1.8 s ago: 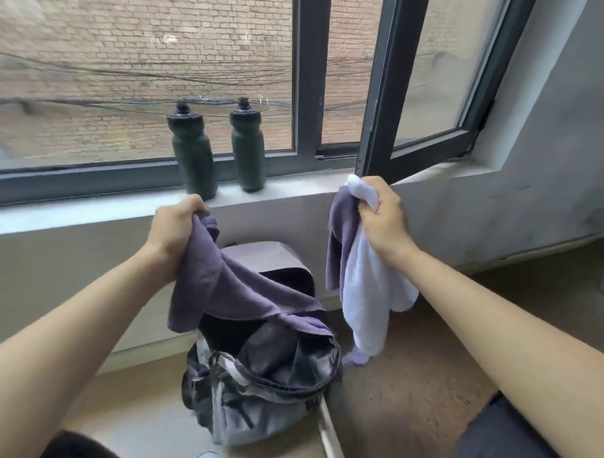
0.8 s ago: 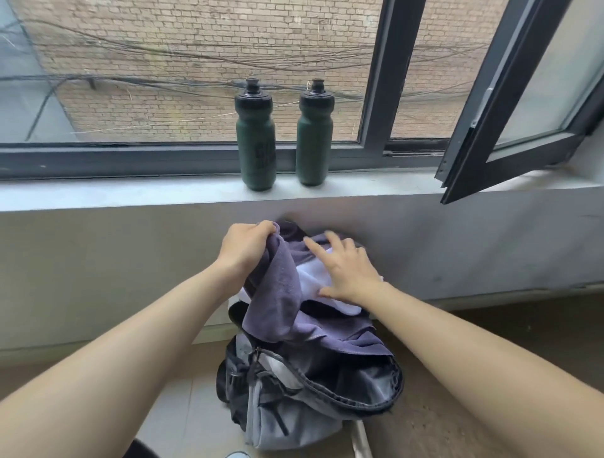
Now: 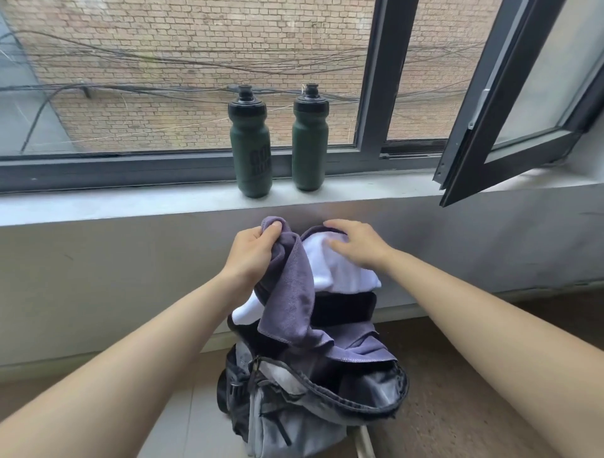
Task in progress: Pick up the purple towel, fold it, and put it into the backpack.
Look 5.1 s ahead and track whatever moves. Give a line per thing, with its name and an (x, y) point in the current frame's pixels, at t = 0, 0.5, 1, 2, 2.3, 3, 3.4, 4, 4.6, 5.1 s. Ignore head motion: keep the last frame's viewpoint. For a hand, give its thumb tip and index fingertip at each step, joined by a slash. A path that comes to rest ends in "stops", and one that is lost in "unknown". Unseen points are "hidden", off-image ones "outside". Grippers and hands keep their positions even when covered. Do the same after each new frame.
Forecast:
purple towel: (293, 297) (357, 255) (435, 282) (397, 297) (415, 301) (423, 292) (447, 292) (424, 285) (422, 282) (417, 279)
white towel: (326, 266) (427, 298) stops
left hand: (278, 224)/(275, 247) (321, 182)/(343, 187) (439, 275)/(437, 289) (355, 244)/(368, 255) (407, 256)/(382, 255) (373, 281)/(369, 257) (364, 253)/(375, 263) (355, 219)/(362, 219) (349, 195)/(349, 207) (339, 194)/(343, 204)
right hand: (328, 241)/(326, 226) (380, 272)/(367, 273) (479, 208)/(452, 217) (441, 252)/(425, 262) (437, 264)/(424, 283) (496, 231)/(479, 233) (520, 225)/(513, 216) (526, 244)/(530, 236) (532, 238)/(537, 232) (525, 262)/(519, 225)

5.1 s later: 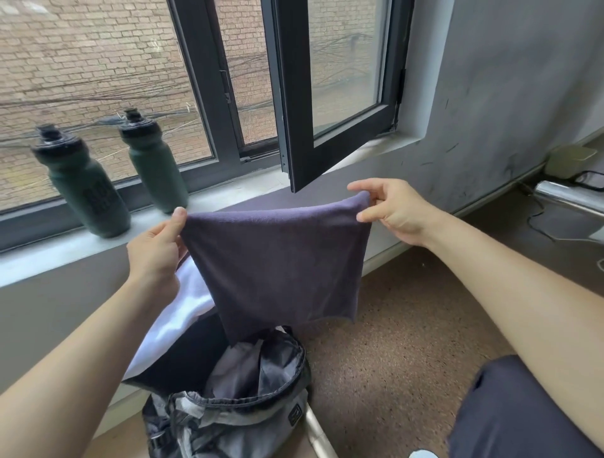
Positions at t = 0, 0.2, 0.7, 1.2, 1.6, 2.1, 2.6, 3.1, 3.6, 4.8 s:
purple towel: (280, 264) (278, 264) (292, 256) (301, 283) (293, 283) (294, 287) (316, 254) (291, 266) (271, 263) (312, 259)
left hand: (183, 210)/(192, 219) (183, 212)/(191, 213) (201, 212)/(185, 219) (276, 224)/(271, 222) (283, 224)/(278, 227) (274, 234)/(294, 223) (291, 270)/(279, 227) (273, 213)/(279, 229) (240, 194)/(254, 206) (285, 262)/(253, 260)
right hand: (358, 220)/(346, 192) (357, 211)/(354, 208) (366, 178)/(369, 192) (300, 213)/(301, 218) (293, 212)/(285, 208) (293, 230)/(284, 215) (323, 193)/(314, 180) (329, 197)/(320, 189) (307, 202)/(298, 206) (320, 213)/(312, 215)

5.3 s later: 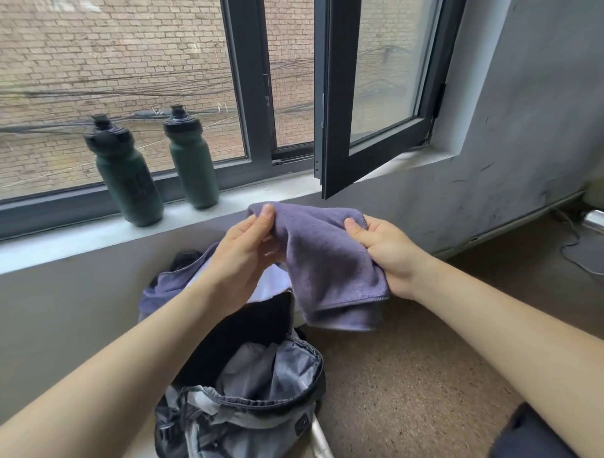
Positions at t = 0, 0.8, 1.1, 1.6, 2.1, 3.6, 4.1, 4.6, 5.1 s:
purple towel: (328, 263) (330, 257) (340, 271) (325, 258) (316, 255) (309, 264) (305, 283) (297, 283) (255, 324)
left hand: (274, 205)/(300, 225) (294, 266)/(303, 207) (312, 255)/(311, 256) (302, 228)/(284, 261) (303, 250)/(286, 218) (252, 245)/(281, 240) (329, 295)/(322, 267) (313, 288)/(311, 239) (251, 341)/(268, 326)
right hand: (346, 222)/(329, 227) (349, 219)/(339, 208) (353, 214)/(348, 217) (360, 200)/(345, 219) (343, 231)/(342, 214) (351, 259)/(357, 262) (344, 260)/(346, 264) (315, 264)/(313, 249) (308, 383)/(295, 361)

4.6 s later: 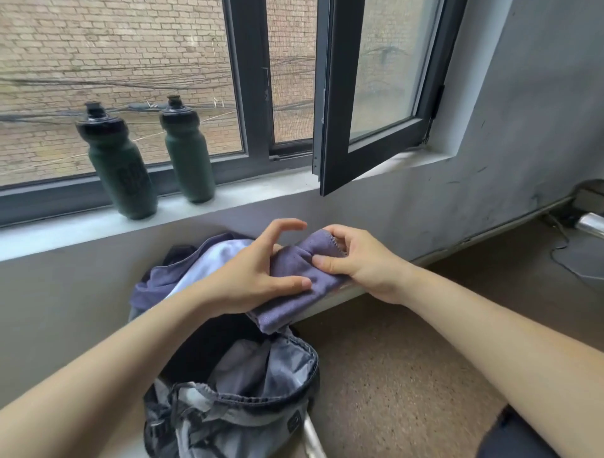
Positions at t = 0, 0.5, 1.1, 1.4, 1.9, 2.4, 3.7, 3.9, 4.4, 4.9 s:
purple towel: (297, 279) (243, 323) (234, 339) (237, 340) (236, 341) stops
white towel: (212, 266) (212, 266) (212, 266) (212, 266) (212, 266) (221, 285) (298, 241) (312, 241) (299, 284) (262, 306)
gray backpack: (231, 373) (231, 373) (213, 375) (217, 377) (223, 390) (229, 378) stops
left hand: (311, 285)/(309, 236) (245, 338)/(263, 323) (241, 363)/(257, 340) (247, 382)/(264, 352) (260, 347)/(263, 348) (199, 304)/(185, 289) (208, 292)/(200, 270) (260, 284)/(247, 238) (276, 253)/(295, 242) (284, 258)/(285, 248)
right hand: (312, 261)/(310, 246) (302, 381)/(290, 359) (302, 374)/(282, 353) (304, 377)/(283, 361) (296, 387)/(292, 365) (295, 340)/(293, 323) (326, 208)/(329, 203) (329, 196)/(331, 193) (321, 221)/(319, 209) (281, 291)/(270, 260)

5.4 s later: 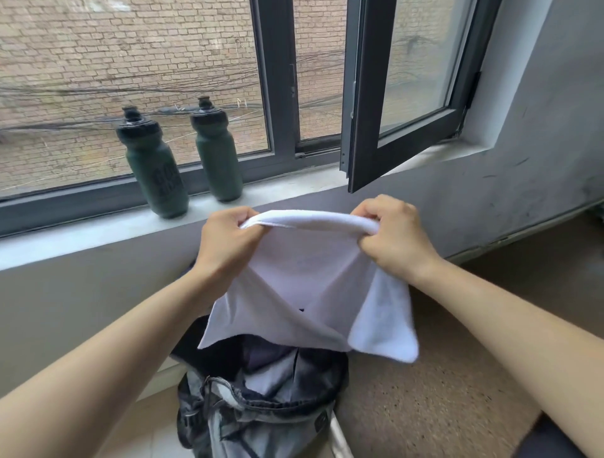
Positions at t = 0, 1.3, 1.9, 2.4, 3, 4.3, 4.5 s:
white towel: (311, 281) (339, 301) (359, 272) (364, 276) (360, 276) (386, 292) (392, 283)
left hand: (269, 219)/(263, 235) (301, 264)/(310, 256) (310, 290)/(314, 274) (360, 289)/(355, 276) (322, 263)/(315, 264) (355, 236)/(337, 217) (346, 247)/(347, 238)
right hand: (368, 236)/(351, 225) (342, 250)/(341, 251) (372, 213)/(373, 213) (381, 214)/(383, 216) (403, 220)/(399, 214) (360, 207)/(361, 216) (379, 200)/(375, 208)

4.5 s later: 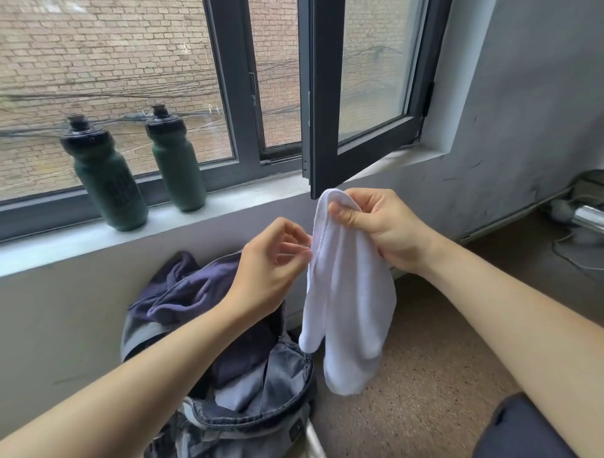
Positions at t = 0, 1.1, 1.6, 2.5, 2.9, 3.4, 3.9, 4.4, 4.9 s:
white towel: (349, 288) (359, 274) (368, 271) (314, 247) (295, 243) (299, 271) (307, 289) (313, 307) (317, 271)
left hand: (306, 254)/(305, 245) (343, 287)/(326, 295) (321, 319)/(340, 318) (237, 210)/(245, 207) (211, 196)/(204, 179) (219, 209)/(219, 219) (275, 225)/(269, 236) (297, 235)/(300, 249) (279, 259)/(269, 215)
right hand: (331, 208)/(328, 215) (344, 190)/(345, 200) (358, 182)/(363, 194) (391, 190)/(387, 194) (383, 189)/(377, 191) (377, 206)/(382, 222) (330, 215)/(335, 231) (285, 264)/(301, 247) (334, 207)/(326, 196)

